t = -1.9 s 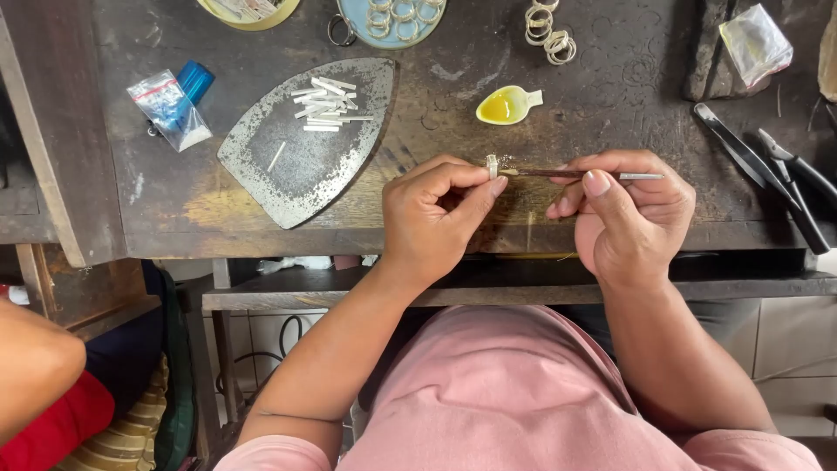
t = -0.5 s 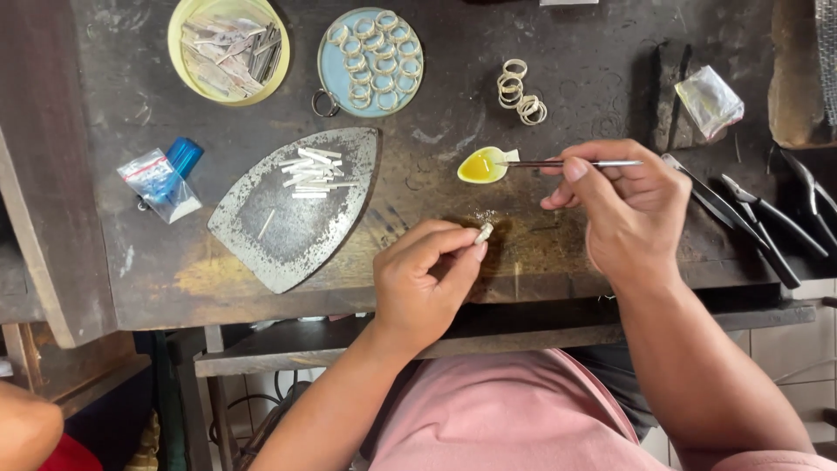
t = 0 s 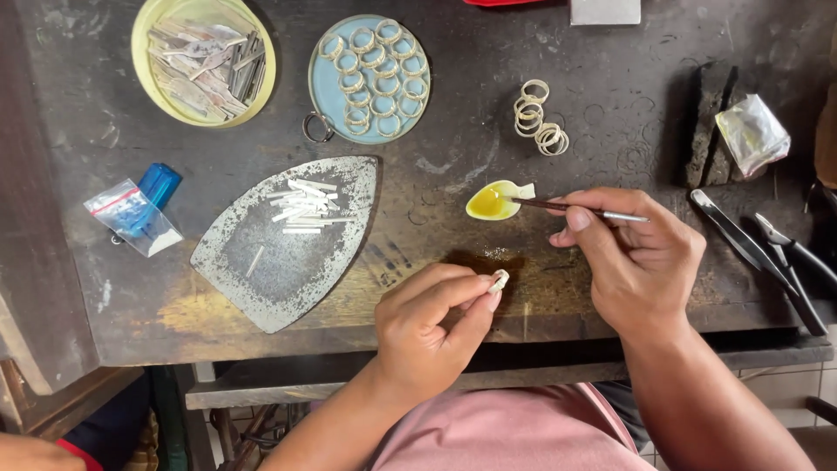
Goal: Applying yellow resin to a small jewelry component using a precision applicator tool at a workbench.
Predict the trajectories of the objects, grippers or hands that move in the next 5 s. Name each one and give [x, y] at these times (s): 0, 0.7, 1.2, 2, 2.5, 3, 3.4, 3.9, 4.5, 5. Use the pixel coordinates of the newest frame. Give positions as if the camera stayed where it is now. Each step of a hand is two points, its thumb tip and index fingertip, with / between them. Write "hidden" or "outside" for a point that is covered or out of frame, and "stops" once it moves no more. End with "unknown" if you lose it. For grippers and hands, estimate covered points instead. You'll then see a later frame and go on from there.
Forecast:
small silver ring: [500, 280] [500, 292] [487, 324] [488, 328] [489, 319] [488, 305] [487, 305] [487, 306] [483, 294] [483, 293]
thin brown applicator brush: [575, 208] [580, 217] [598, 312] [572, 308] [616, 284] [580, 267] [583, 267] [569, 264] [585, 295] [573, 292]
left hand: [495, 288]/[491, 282] [490, 294]/[492, 287] [478, 311]/[494, 315] [482, 313]/[498, 319] [481, 309]/[486, 309] [489, 313]/[480, 320] [489, 313]/[480, 320] [488, 315]/[478, 322] [490, 305]/[480, 310] [488, 302]/[480, 310]
right hand: [571, 207]/[573, 203] [580, 212]/[576, 210] [605, 311]/[592, 305] [576, 308]/[566, 305] [614, 283]/[610, 273] [578, 261]/[576, 262] [582, 259]/[578, 262] [563, 259]/[565, 262] [592, 297]/[581, 286] [573, 293]/[567, 280]

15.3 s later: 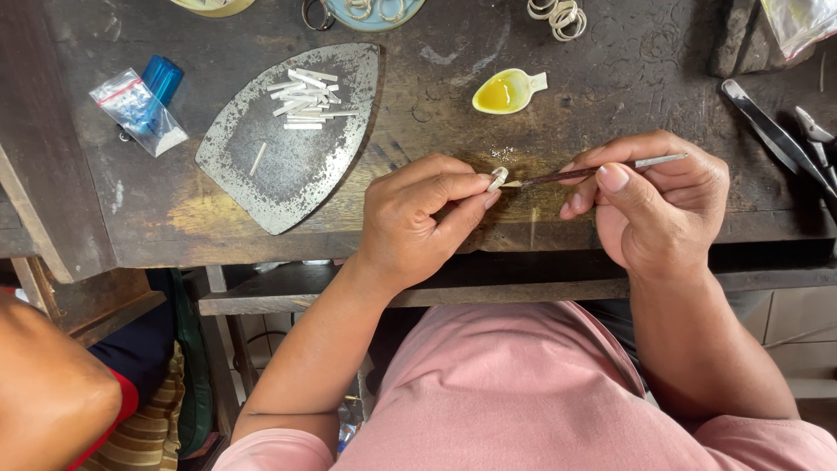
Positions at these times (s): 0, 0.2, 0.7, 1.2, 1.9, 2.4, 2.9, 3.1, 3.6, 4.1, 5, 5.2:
small silver ring: [498, 178] [497, 178] [491, 176] [489, 174] [489, 175] [488, 172] [476, 188] [466, 194] [451, 189] [455, 205] [470, 97] [472, 98]
thin brown applicator brush: [594, 170] [594, 170] [596, 168] [588, 171] [587, 171] [602, 163] [602, 173] [601, 173] [601, 188] [596, 203] [658, 51] [637, 53]
left hand: [493, 189]/[488, 186] [494, 189]/[488, 186] [496, 185]/[482, 191] [495, 186]/[481, 191] [497, 185]/[483, 191] [492, 188]/[487, 188] [471, 198]/[466, 191] [464, 209]/[458, 196] [447, 207]/[444, 194] [450, 218]/[452, 211] [463, 105]/[466, 104] [466, 103]/[470, 95]
right hand: [600, 170]/[590, 163] [602, 168]/[591, 161] [604, 165]/[593, 160] [590, 169]/[583, 162] [589, 168]/[583, 159] [615, 161]/[600, 157] [619, 170]/[603, 166] [619, 172]/[608, 167] [614, 182]/[606, 184] [602, 198]/[597, 198] [684, 41]/[659, 65] [655, 42]/[639, 58]

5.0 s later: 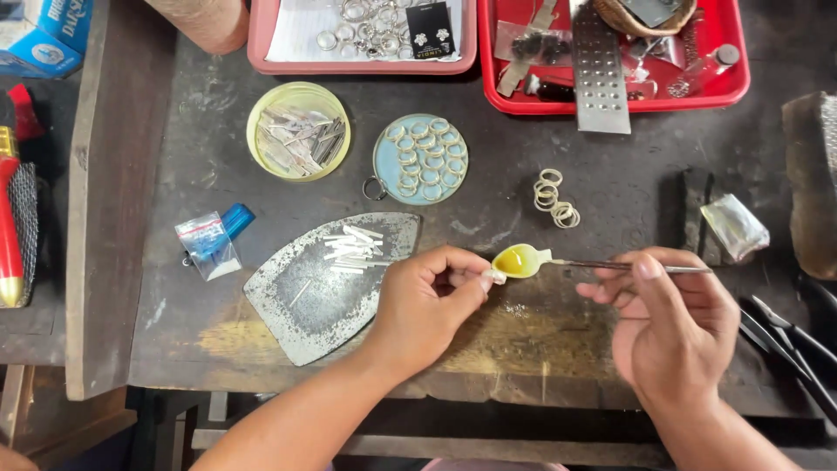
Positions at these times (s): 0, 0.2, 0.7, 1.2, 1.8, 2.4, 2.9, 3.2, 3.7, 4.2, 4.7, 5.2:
thin brown applicator brush: [625, 266] [612, 261] [591, 264] [583, 264] [588, 263] [587, 310] [578, 310] [578, 311] [616, 304] [583, 276] [586, 278] [581, 303]
left hand: [489, 281]/[491, 280] [489, 277]/[492, 271] [488, 282]/[494, 273] [486, 282]/[493, 274] [489, 283]/[493, 277] [495, 291]/[496, 294] stops
right hand: [641, 263]/[627, 274] [623, 257]/[613, 264] [588, 256]/[587, 259] [579, 258]/[579, 260] [586, 257]/[584, 257] [599, 316]/[590, 305] [584, 312]/[578, 303] [583, 313]/[576, 301] [612, 301]/[609, 294] [580, 274]/[581, 269] [583, 274]/[583, 272] [589, 305]/[578, 296]

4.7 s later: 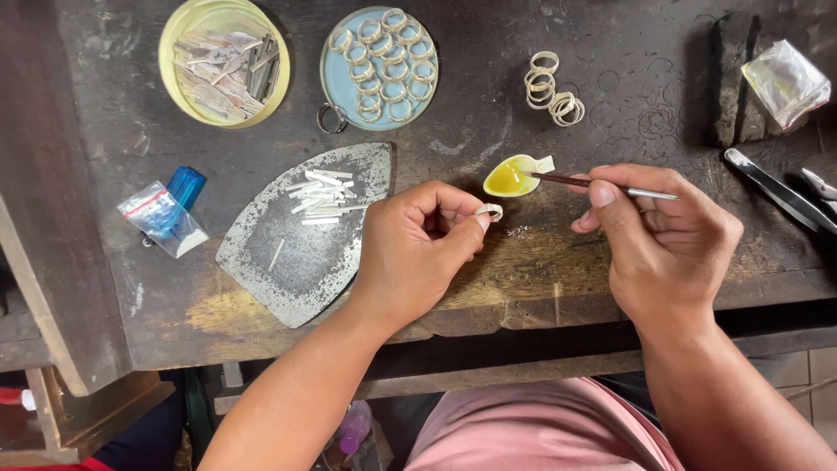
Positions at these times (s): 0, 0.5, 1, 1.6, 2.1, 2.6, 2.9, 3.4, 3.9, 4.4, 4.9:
thin brown applicator brush: [600, 186] [596, 219] [595, 220] [593, 222] [595, 223] [594, 224] [596, 225] [606, 224] [597, 221] [585, 222] [585, 225]
right hand: [597, 181]/[596, 178] [606, 221]/[592, 210] [601, 222]/[594, 210] [599, 224]/[591, 212] [601, 225]/[596, 213] [599, 228]/[594, 212] [602, 230]/[595, 215] [621, 230]/[614, 219] [594, 220]/[602, 212] [582, 217]/[589, 213] [582, 223]/[591, 217]

